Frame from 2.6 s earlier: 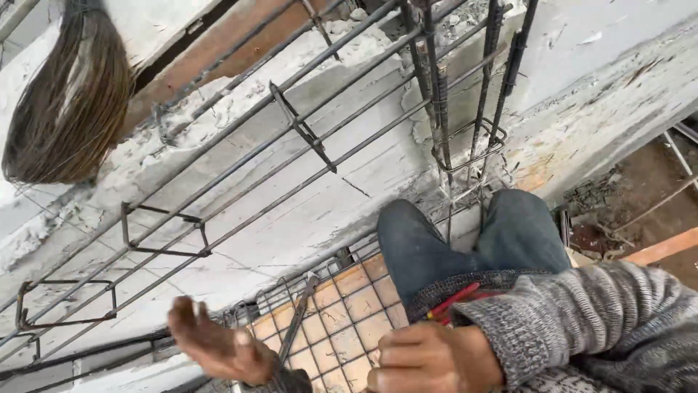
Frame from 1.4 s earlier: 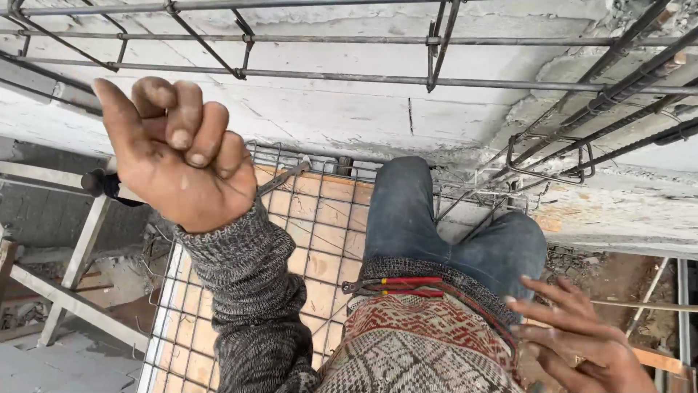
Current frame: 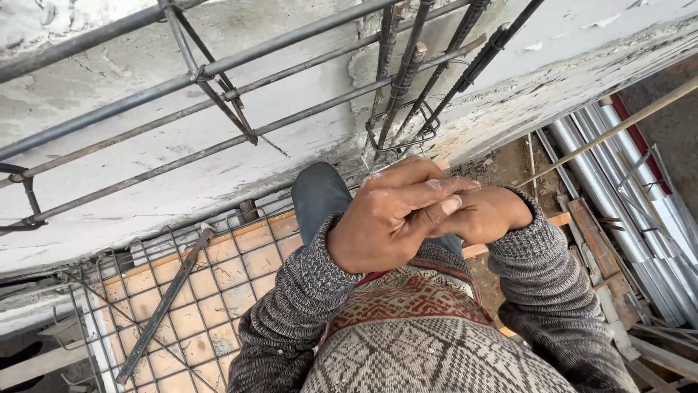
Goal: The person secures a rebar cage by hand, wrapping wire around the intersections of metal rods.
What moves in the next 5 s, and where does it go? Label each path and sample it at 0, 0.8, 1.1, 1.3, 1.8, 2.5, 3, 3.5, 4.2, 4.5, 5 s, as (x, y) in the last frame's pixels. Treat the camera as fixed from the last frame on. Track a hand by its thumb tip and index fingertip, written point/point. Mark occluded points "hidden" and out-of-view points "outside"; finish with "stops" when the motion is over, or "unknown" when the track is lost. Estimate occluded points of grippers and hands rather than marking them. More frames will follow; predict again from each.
thin piece of tie wire: hidden (513, 173) (500, 189) (497, 185) (386, 180) (268, 250) (449, 209) (477, 135) (463, 121) (475, 133) (477, 130)
rectangular steel stirrup: (401, 131) (401, 131) (401, 131) (401, 131) (401, 131) (401, 131) (401, 131) (401, 131) (422, 106) (425, 104) (435, 103)
left hand: (453, 205)/(468, 184) (488, 182)/(501, 192) (475, 187)/(495, 189) (489, 194)/(498, 191) (344, 142)/(368, 154) (9, 187)/(44, 187) (408, 175)/(427, 180) (403, 154)/(367, 109) (423, 128)/(401, 85) (426, 124)/(399, 77) (426, 110)/(403, 72)
right hand: (426, 224)/(412, 217) (520, 169)/(536, 145) (503, 196)/(508, 176) (496, 193)/(501, 176) (372, 225)/(364, 210) (437, 294)/(448, 268) (446, 252)/(447, 226) (488, 114)/(487, 119) (456, 98)/(452, 102) (475, 80)/(473, 88) (482, 77)/(475, 89)

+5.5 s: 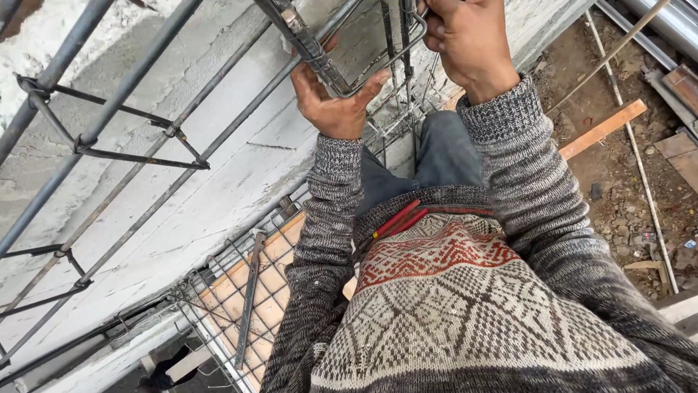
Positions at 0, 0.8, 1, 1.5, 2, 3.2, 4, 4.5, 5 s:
red-handled pliers: (390, 226) (390, 226) (390, 226) (390, 226) (390, 226) (390, 226) (366, 262) (370, 235) (486, 9)
thin piece of tie wire: (431, 66) (452, 8) (441, 41) outside outside outside stops
rectangular steel stirrup: (378, 55) (391, 29) (388, 36) (383, 8) (362, 2) (353, 59) (353, 59) (353, 59) (331, 27)
left hand: (376, 70)/(322, 43) (380, 67)/(318, 12) (385, 55)/(323, 0) (375, 42)/(310, 2) (358, 32)/(308, 5) (358, 235)/(335, 198) (245, 300)/(250, 293) (296, 221)/(273, 223) (329, 64)/(269, 42)
right hand: outside/(433, 6) outside outside (409, 42)/outside (377, 38)/outside (384, 234)/(381, 228) (375, 281)/(365, 266) (393, 243)/(386, 236) (520, 32)/(485, 25)

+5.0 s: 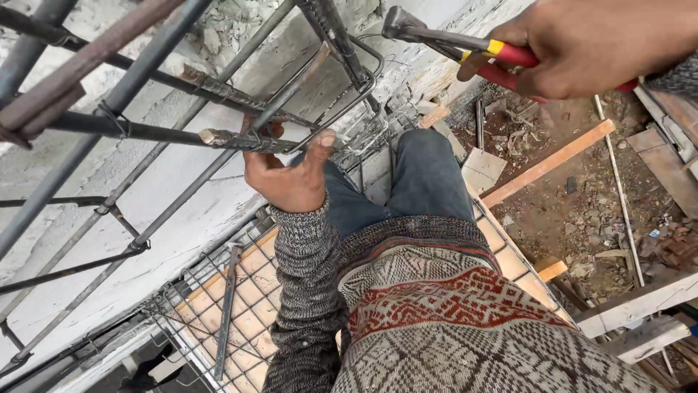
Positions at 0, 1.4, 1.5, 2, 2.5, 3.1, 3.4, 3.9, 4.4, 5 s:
red-handled pliers: (485, 52) (466, 93) (463, 104) (444, 154) (426, 157) (453, 65) (455, 40) (459, 40) (445, 228) (374, 259)
thin piece of tie wire: (365, 38) (330, 25) (337, 29) (331, 45) (353, 52) (340, 54) (349, 60) (362, 64) (369, 54) (369, 54)
rectangular steel stirrup: (327, 96) (334, 104) (334, 115) (345, 152) (337, 144) (318, 127) (330, 130) (322, 126) (318, 121) (332, 117)
left hand: (327, 130)/(261, 105) (315, 140)/(277, 86) (303, 139)/(273, 91) (307, 153)/(319, 153) (273, 156)/(341, 153) (341, 155)/(237, 115) (241, 137)/(282, 109) (339, 150)/(277, 93) (340, 155)/(274, 93) (350, 146)/(275, 88)
right hand: (524, 87)/(487, 75) (508, 97)/(478, 84) (508, 120)/(473, 100) (463, 187)/(438, 160) (437, 205)/(409, 174) (505, 66)/(434, 44) (497, 36)/(482, 26) (456, 62)/(457, 47) (443, 246)/(455, 240) (418, 110)/(423, 93)

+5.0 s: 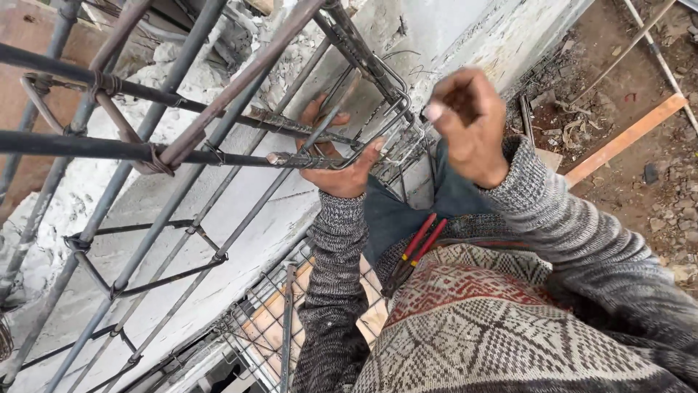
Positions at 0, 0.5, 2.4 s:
rectangular steel stirrup: (362, 118) (359, 130) (400, 67)
left hand: (380, 141)/(315, 102) (379, 144)/(309, 111) (371, 72)/(357, 65)
right hand: (434, 102)/(438, 88) (408, 48)/(345, 47) unknown

